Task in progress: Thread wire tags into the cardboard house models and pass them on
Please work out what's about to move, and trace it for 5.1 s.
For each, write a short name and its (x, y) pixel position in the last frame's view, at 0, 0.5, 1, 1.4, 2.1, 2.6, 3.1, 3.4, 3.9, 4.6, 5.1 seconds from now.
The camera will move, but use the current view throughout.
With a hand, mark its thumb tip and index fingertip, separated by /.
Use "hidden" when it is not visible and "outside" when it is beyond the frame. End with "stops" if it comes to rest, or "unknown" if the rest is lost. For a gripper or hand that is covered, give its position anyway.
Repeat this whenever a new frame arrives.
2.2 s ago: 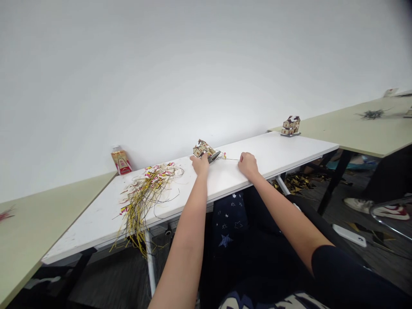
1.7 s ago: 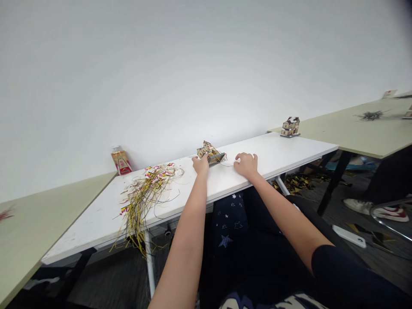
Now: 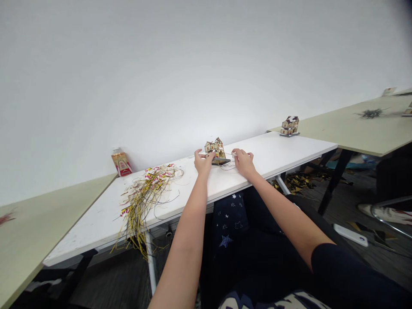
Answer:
striped tag with wire: (232, 154) (230, 155) (233, 158) (229, 156) (226, 153) (226, 155) (222, 152) (220, 154) (218, 156) stops
left hand: (213, 152)/(202, 150) (216, 153)/(204, 149) (223, 157)/(213, 151) (219, 153)/(214, 153) (219, 152)/(213, 154) (218, 153)/(212, 154) (220, 153)/(209, 152) (220, 153)/(207, 154) (217, 153)/(203, 154) stops
right hand: (238, 157)/(232, 152) (233, 158)/(230, 152) (231, 158)/(228, 156) (232, 156)/(227, 156) (231, 156)/(226, 152) (229, 158)/(224, 157) (228, 164)/(221, 156) (227, 165)/(219, 159) (228, 164)/(223, 156) (226, 167)/(220, 160) (226, 167)/(220, 159)

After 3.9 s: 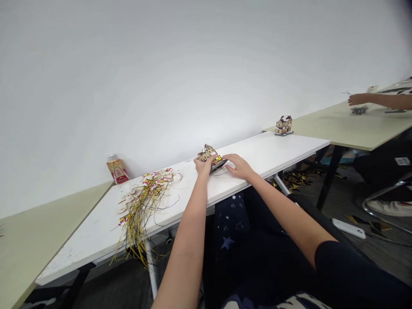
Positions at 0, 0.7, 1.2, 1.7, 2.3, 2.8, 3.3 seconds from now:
cardboard house model: (210, 157) (210, 158) (210, 158) (211, 153) (174, 144) (72, 203) outside
striped tag with wire: (216, 158) (216, 159) (216, 159) (218, 157) (196, 148) hidden hidden
left hand: (215, 155)/(201, 157) (214, 155)/(200, 157) (214, 156)/(202, 156) (218, 156)/(199, 148) (190, 150)/(135, 141) unknown

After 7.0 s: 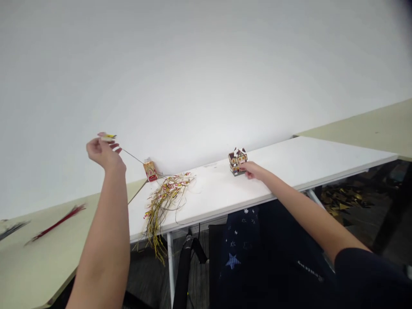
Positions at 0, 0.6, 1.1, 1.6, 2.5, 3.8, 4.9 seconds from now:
cardboard house model: (238, 161) (238, 161) (239, 162) (242, 161) (237, 159) (230, 165) (225, 163)
striped tag with wire: (107, 138) (124, 148) (104, 126) (166, 144) (246, 168) (257, 175) hidden
left hand: (107, 142)/(105, 138) (123, 153)/(123, 152) (86, 121)/(89, 123) (241, 155)/(241, 154) (244, 168)/(245, 168) (235, 170)/(221, 162) (229, 165)/(219, 164)
right hand: (238, 167)/(240, 166) (241, 168)/(244, 169) (238, 169)/(240, 171) (247, 151)/(245, 148) (238, 131)/(240, 132) (239, 151)/(240, 152) (237, 166)/(234, 169)

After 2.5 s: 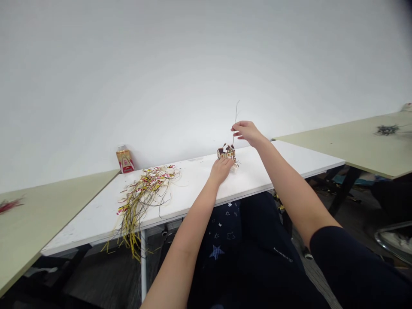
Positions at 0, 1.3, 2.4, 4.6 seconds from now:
cardboard house model: (226, 155) (218, 161) (213, 159) (208, 160)
striped tag with wire: (236, 164) (243, 172) hidden (220, 152)
left hand: (232, 164)/(232, 165) (222, 167)/(209, 158) (217, 161)/(207, 160) (206, 157)/(201, 160)
right hand: (232, 127)/(233, 129) (229, 148)/(229, 149) (225, 163)/(221, 165) (247, 150)/(240, 158)

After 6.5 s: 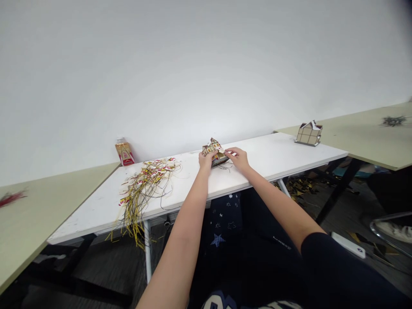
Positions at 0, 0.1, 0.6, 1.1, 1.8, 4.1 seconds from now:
cardboard house model: (214, 151) (214, 151) (213, 152) (212, 152) (213, 152) outside
striped tag with wire: (232, 154) (232, 155) (221, 153) (220, 154) (221, 156) hidden
left hand: (216, 151)/(208, 151) (216, 151)/(208, 151) (220, 152)/(208, 150) (218, 151)/(206, 151) (219, 150)/(208, 150) (7, 213)/outside
right hand: (226, 152)/(224, 151) (225, 153)/(223, 153) (225, 155)/(220, 153) (224, 158)/(219, 155) (221, 161)/(220, 151) (221, 163)/(222, 155)

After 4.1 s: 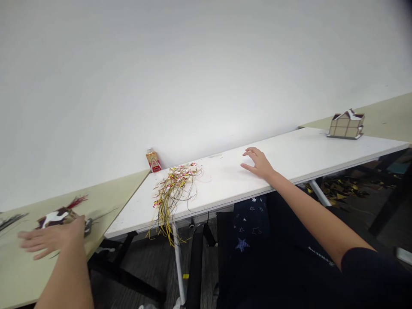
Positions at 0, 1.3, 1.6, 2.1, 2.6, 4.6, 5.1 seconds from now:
left hand: (81, 210)/(27, 224) (166, 160)/(162, 167) unknown

